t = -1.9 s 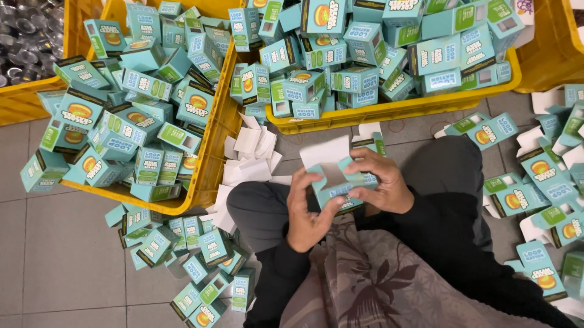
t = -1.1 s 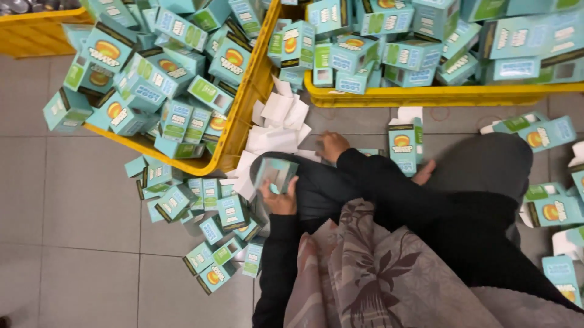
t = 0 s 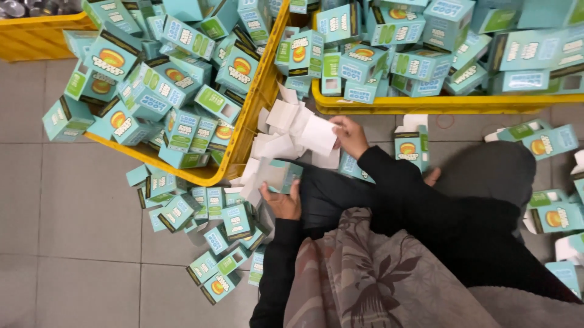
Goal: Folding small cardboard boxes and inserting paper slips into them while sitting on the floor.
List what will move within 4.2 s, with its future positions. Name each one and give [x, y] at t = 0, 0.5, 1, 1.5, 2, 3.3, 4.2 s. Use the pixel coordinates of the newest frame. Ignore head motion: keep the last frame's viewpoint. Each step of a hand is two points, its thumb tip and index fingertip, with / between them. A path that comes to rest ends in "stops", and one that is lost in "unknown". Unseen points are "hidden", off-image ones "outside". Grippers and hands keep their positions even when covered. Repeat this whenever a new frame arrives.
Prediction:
teal printed cardboard box: [282, 176] [281, 164] [295, 166] [313, 155] [327, 148] [348, 152] [401, 186]
white paper slip: [318, 135] [317, 161] [317, 154] [329, 148] hidden hidden hidden
left hand: [299, 182]/[264, 184] [302, 170]/[271, 170] [318, 178]/[291, 170] [325, 169]/[307, 167] [325, 160]/[319, 163] [350, 151]/[343, 156] [404, 203]/[387, 163]
right hand: [333, 129]/[331, 124] [318, 175]/[320, 151] [331, 156]/[322, 142] [345, 150]/[327, 155] [345, 162]/[331, 160] [362, 159]/[348, 166] [410, 190]/[413, 175]

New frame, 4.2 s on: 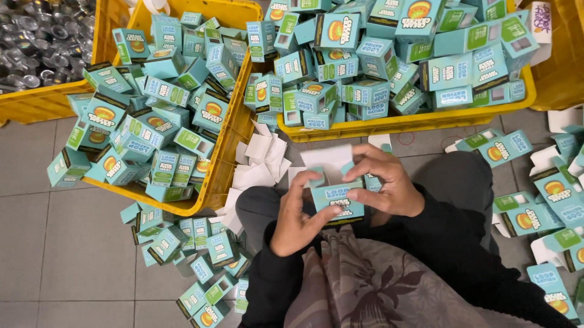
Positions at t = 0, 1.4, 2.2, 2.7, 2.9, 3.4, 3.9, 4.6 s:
left hand: [339, 205]/[320, 173] [360, 199]/[304, 164] [367, 206]/[317, 159] [370, 208]/[320, 164] [366, 210]/[309, 164] [365, 210]/[312, 170] [364, 219]/[302, 166] [363, 210]/[299, 165]
right hand: [345, 194]/[346, 181] [352, 171]/[342, 165] [343, 184]/[348, 161] [346, 183]/[350, 167] [362, 174]/[349, 164] [359, 180]/[348, 169] [367, 177]/[358, 179] [352, 190]/[353, 175]

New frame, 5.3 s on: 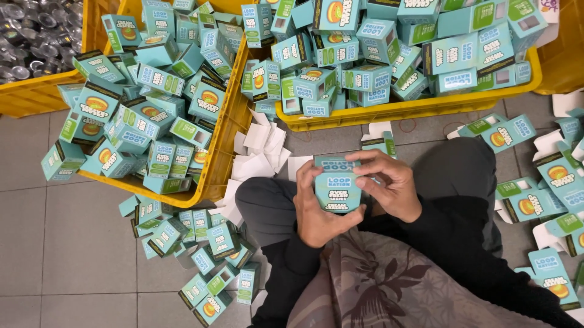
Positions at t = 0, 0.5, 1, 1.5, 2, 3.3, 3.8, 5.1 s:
teal printed cardboard box: [338, 185] [329, 180] [294, 148] [273, 131] outside hidden hidden outside
left hand: [366, 204]/[318, 166] [355, 194]/[316, 159] [320, 172]/[274, 124] [298, 172]/[251, 148] [285, 176]/[270, 163] [278, 187]/[263, 176] [290, 181]/[277, 171] [322, 156]/[337, 143]
right hand: [355, 179]/[354, 172] [338, 176]/[336, 160] [307, 130]/[300, 122] [287, 125]/[287, 125] [197, 13]/[209, 19] [352, 162]/[393, 143] [363, 165]/[374, 156] [369, 174]/[370, 139]

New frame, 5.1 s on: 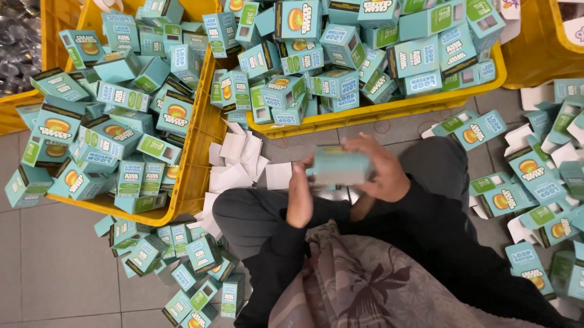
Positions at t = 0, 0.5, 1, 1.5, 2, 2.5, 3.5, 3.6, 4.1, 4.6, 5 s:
teal printed cardboard box: [339, 168] [336, 184] [315, 174] [331, 182] [332, 205] [322, 194] [326, 197] [325, 197] [338, 197] [329, 202] [333, 216]
left hand: [297, 168]/[313, 153] [335, 186]/[310, 149] [310, 167]/[296, 141] [334, 188]/[296, 148] [332, 191]/[320, 174] [358, 207]/[309, 159] [353, 204]/[302, 167] [353, 202]/[301, 167] [354, 202]/[302, 169] [348, 196]/[296, 161] [353, 195]/[314, 163]
right hand: [345, 185]/[344, 150] [347, 180]/[344, 144] [352, 183]/[333, 141] [342, 180]/[351, 130] [338, 182]/[340, 170] [329, 182]/[345, 160] [342, 169]/[335, 164] [347, 167]/[335, 163] [365, 168]/[334, 159] [344, 177]/[325, 165] [345, 175]/[327, 166]

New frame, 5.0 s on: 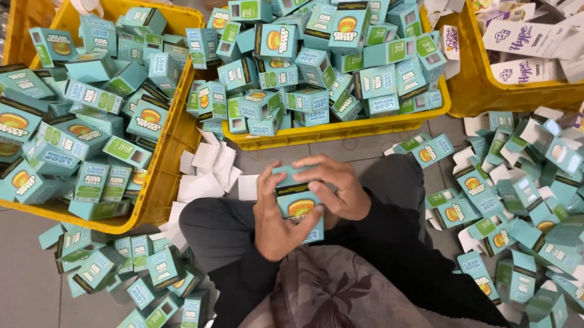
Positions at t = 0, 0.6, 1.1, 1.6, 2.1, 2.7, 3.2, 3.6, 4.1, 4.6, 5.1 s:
teal printed cardboard box: [299, 202] [320, 198] [327, 195] [346, 170] [335, 220] [313, 217] [323, 209] [316, 203] [280, 182] [283, 180] [283, 166]
white paper slip: hidden hidden [215, 155] [237, 165] [341, 160] [309, 163] [305, 171] [345, 177] [304, 172] [324, 165] [361, 150]
left hand: [318, 203]/[282, 171] [216, 164]/[204, 151] [224, 161]/[218, 158] [231, 175]/[239, 168] [339, 237]/[320, 176] [328, 264]/[314, 208] [336, 242]/[307, 186] [327, 233]/[303, 186] [253, 182]/[276, 170] [286, 197]/[280, 175] [304, 181]/[249, 163]
right hand: [311, 183]/[294, 174] [325, 183]/[339, 141] [335, 179]/[346, 145] [360, 144]/[333, 155] [333, 216]/[317, 185] [320, 181]/[315, 158] [321, 185]/[322, 186] [315, 187]/[325, 191] [324, 190]/[301, 183] [338, 173]/[330, 172] [370, 153]/[375, 141]

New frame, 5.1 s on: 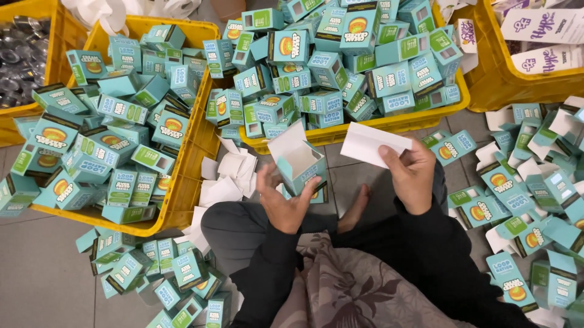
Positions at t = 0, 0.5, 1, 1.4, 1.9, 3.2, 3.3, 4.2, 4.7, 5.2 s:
teal printed cardboard box: [299, 164] [308, 169] [317, 174] [320, 173] [323, 165] [313, 170] [313, 171] [316, 185] stops
white paper slip: [374, 146] [350, 160] [360, 160] [343, 164] [326, 173] hidden hidden hidden hidden hidden
left hand: [320, 178]/[267, 161] [331, 180]/[296, 179] [333, 177]/[304, 188] [327, 172]/[311, 184] [323, 169]/[311, 179] [323, 180]/[297, 189] [323, 174]/[298, 187] [333, 202]/[299, 176] [337, 198]/[279, 162] [333, 197]/[275, 161]
right hand: [383, 148]/[388, 137] [363, 158]/[366, 149] [374, 156]/[357, 160] [355, 169]/[339, 167] [329, 177]/[330, 166] [322, 168]/[332, 191] [322, 168]/[328, 190] [327, 189]/[325, 178] [320, 182]/[339, 151] [317, 167]/[312, 159]

